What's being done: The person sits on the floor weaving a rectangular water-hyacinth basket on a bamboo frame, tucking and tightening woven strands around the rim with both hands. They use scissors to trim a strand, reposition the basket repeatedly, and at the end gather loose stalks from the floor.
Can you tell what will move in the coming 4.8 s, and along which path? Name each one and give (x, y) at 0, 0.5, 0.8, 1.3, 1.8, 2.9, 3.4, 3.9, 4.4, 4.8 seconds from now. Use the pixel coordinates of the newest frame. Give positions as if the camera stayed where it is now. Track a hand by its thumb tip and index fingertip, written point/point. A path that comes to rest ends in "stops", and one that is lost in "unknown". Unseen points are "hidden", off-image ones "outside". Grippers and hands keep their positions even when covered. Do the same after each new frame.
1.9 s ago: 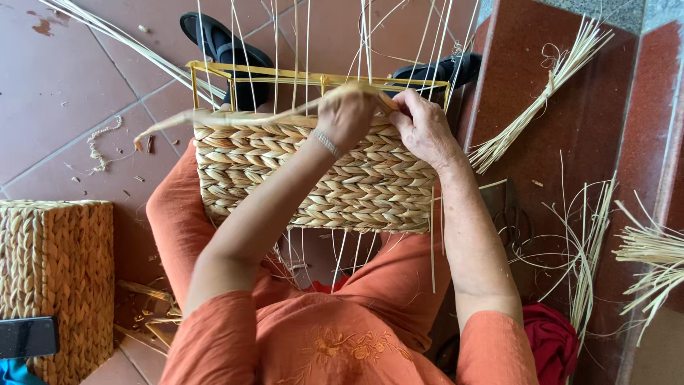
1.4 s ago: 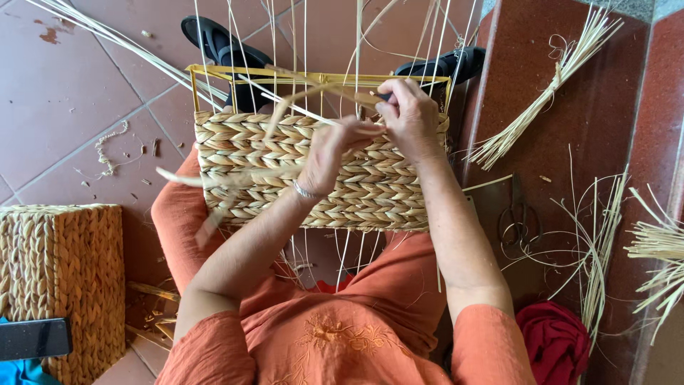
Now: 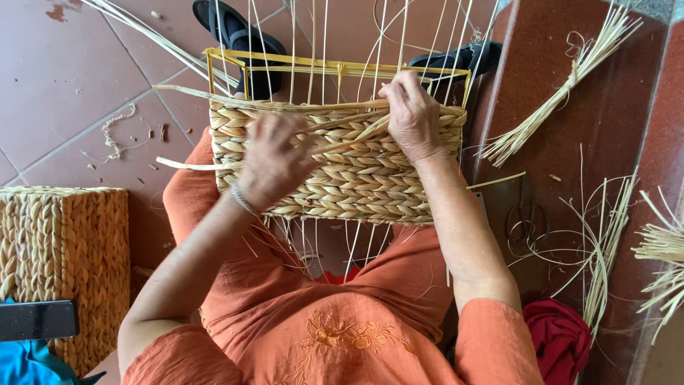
left hand: (311, 149)/(310, 133) (324, 108)/(341, 104) (371, 87)/(365, 86) (365, 80)/(366, 79) (342, 88)/(341, 54) (288, 139)/(282, 111) (311, 100)/(323, 95) (368, 84)/(362, 82) (336, 108)/(329, 88) (307, 104)/(301, 102)
right hand: (391, 86)/(388, 89) (386, 102)/(385, 100) (393, 100)/(394, 96) (394, 94)/(391, 93) (380, 95)/(380, 103) (373, 82)/(371, 82) (364, 110)/(366, 105) (377, 99)/(376, 96) (361, 101)/(364, 101) (363, 93)/(367, 100)

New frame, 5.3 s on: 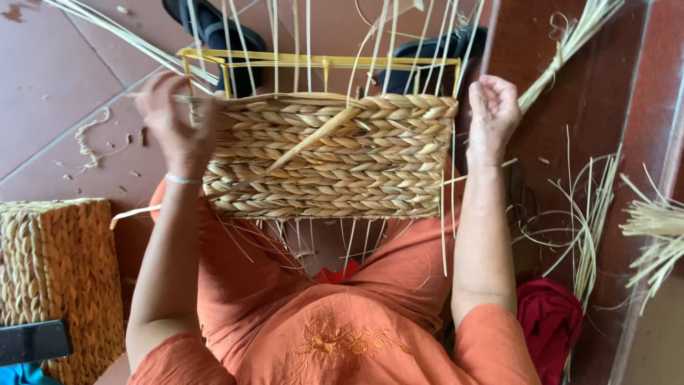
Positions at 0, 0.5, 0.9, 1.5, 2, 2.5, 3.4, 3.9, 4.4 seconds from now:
partly woven basket on yellow frame: (324, 141) (318, 142) (316, 141) (279, 132) (278, 117) (284, 124) (329, 141) stops
large dark metal scissors: (517, 198) (517, 198) (517, 198) (517, 198) (517, 198) (527, 195) (551, 186) (420, 161) (399, 154)
left hand: (210, 100)/(190, 86) (174, 103)/(195, 114) (172, 102)/(192, 115) (150, 116)/(156, 112) (150, 106)/(177, 97) (158, 113)/(166, 106) (307, 118)/(308, 119) (342, 101)/(345, 114) (349, 110)/(352, 108)
right hand: (466, 82)/(470, 78) (443, 99)/(436, 112) (449, 98)/(439, 99) (517, 234)/(512, 235) (495, 236)/(497, 234) (499, 197)/(515, 179) (517, 203)/(542, 180) (402, 165)/(416, 136) (379, 157)/(396, 127)

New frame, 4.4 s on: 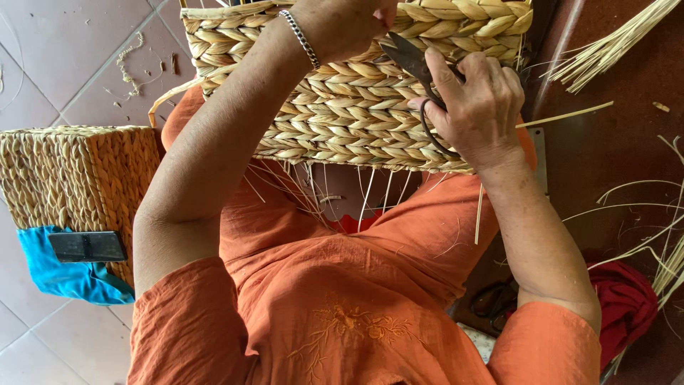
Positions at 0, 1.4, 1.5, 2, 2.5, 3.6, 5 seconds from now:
large dark metal scissors: (433, 88) (410, 91) (410, 90) (412, 87) (419, 109) (463, 85) hidden
left hand: (382, 30)/(386, 26) (386, 31)/(387, 30) (385, 31)/(385, 28) (389, 28)/(386, 24) outside (434, 28)/(429, 27) (253, 69)/(248, 64)
right hand: (412, 93)/(434, 50) (379, 99)/(410, 44) (380, 99)/(410, 46) (379, 105)/(411, 42) (393, 121)/(419, 59) (421, 97)/(453, 41) (546, 80)/(544, 69)

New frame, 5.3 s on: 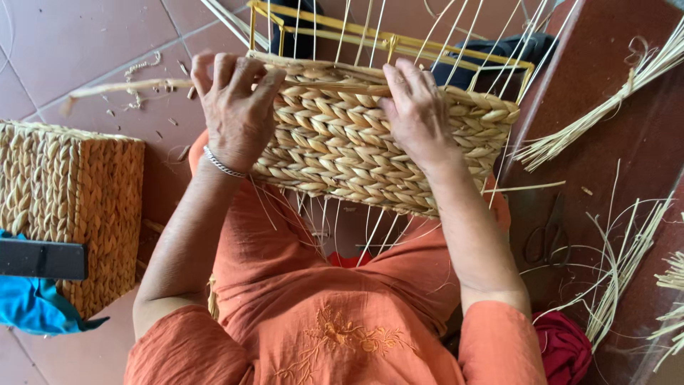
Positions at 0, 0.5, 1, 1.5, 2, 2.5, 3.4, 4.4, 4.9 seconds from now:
left hand: (272, 71)/(282, 66) (386, 63)/(391, 59) (390, 64)/(392, 62) (379, 52)/(382, 49) (371, 66)/(372, 58) (329, 58)/(330, 62) (299, 77)/(301, 79) (296, 92)/(286, 67) (289, 88)/(280, 90)
right hand: (379, 97)/(386, 73) (399, 56)/(404, 56) (377, 97)/(383, 86) (412, 61)/(415, 43) (408, 75)/(409, 56) (509, 90)/(510, 81) (488, 111)/(491, 108) (465, 96)/(474, 92) (371, 100)/(370, 78)

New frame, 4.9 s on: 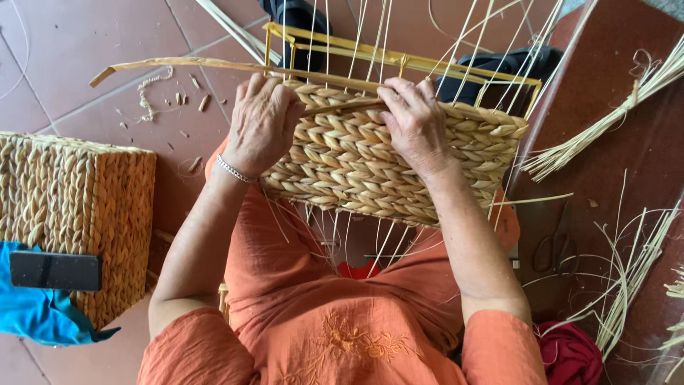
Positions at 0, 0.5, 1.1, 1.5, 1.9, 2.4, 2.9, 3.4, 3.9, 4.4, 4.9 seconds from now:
partly woven basket on yellow frame: (385, 133) (387, 135) (387, 136) (386, 136) (386, 134) (373, 140) (347, 129) (352, 119) (351, 105) (344, 103) (420, 117)
left hand: (302, 104)/(293, 106) (367, 90)/(370, 84) (375, 101)/(376, 102) (327, 92)/(318, 87) (294, 82)/(275, 84) (259, 72)/(250, 77) (237, 100)/(234, 108) (246, 82)/(242, 92) (216, 56)/(198, 50) (230, 53)/(218, 54) (173, 136)/(179, 142)
right hand: (381, 114)/(380, 93) (392, 92)/(398, 90) (383, 84)/(385, 85) (379, 81)/(385, 86) (391, 77)/(399, 73) (508, 158)/(510, 154) (490, 131)/(488, 128) (484, 114)/(481, 121) (519, 201)/(528, 198) (532, 321)/(540, 326) (548, 235)/(548, 228)

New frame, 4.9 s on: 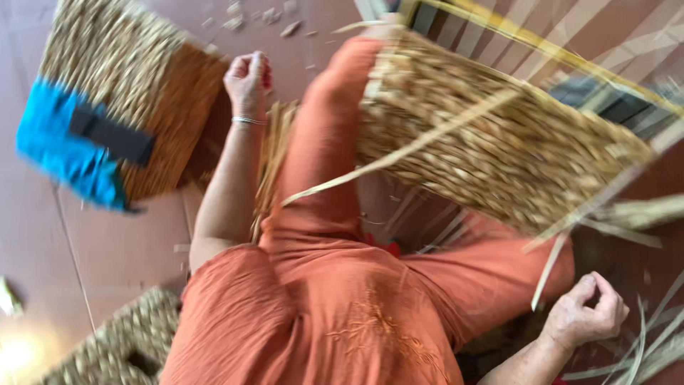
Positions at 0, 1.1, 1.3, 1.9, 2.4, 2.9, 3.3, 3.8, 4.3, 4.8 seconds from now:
partly woven basket on yellow frame: (502, 123) (497, 126) (487, 130) (476, 135) stops
long bent water-hyacinth stalk: hidden (253, 10) (315, 1) (373, 37) (388, 19) (368, 36) (364, 36) (348, 74) (333, 74) (325, 70)
left hand: (259, 48)/(261, 57) outside (445, 37)/(443, 39) (489, 76)/(485, 67) (495, 87)/(490, 78) (434, 102)/(461, 94) (485, 57)/(497, 50) (489, 71)/(486, 75) (411, 56)/(413, 50) (389, 88)/(392, 71)
right hand: (586, 289)/(589, 282) (559, 211)/(564, 207) (535, 182)/(541, 176) (515, 89)/(521, 88) (518, 89)/(519, 89) (506, 66)/(500, 62) (505, 80)/(508, 75) (505, 67)/(504, 68) (495, 66)/(498, 65) (494, 55)/(487, 58)

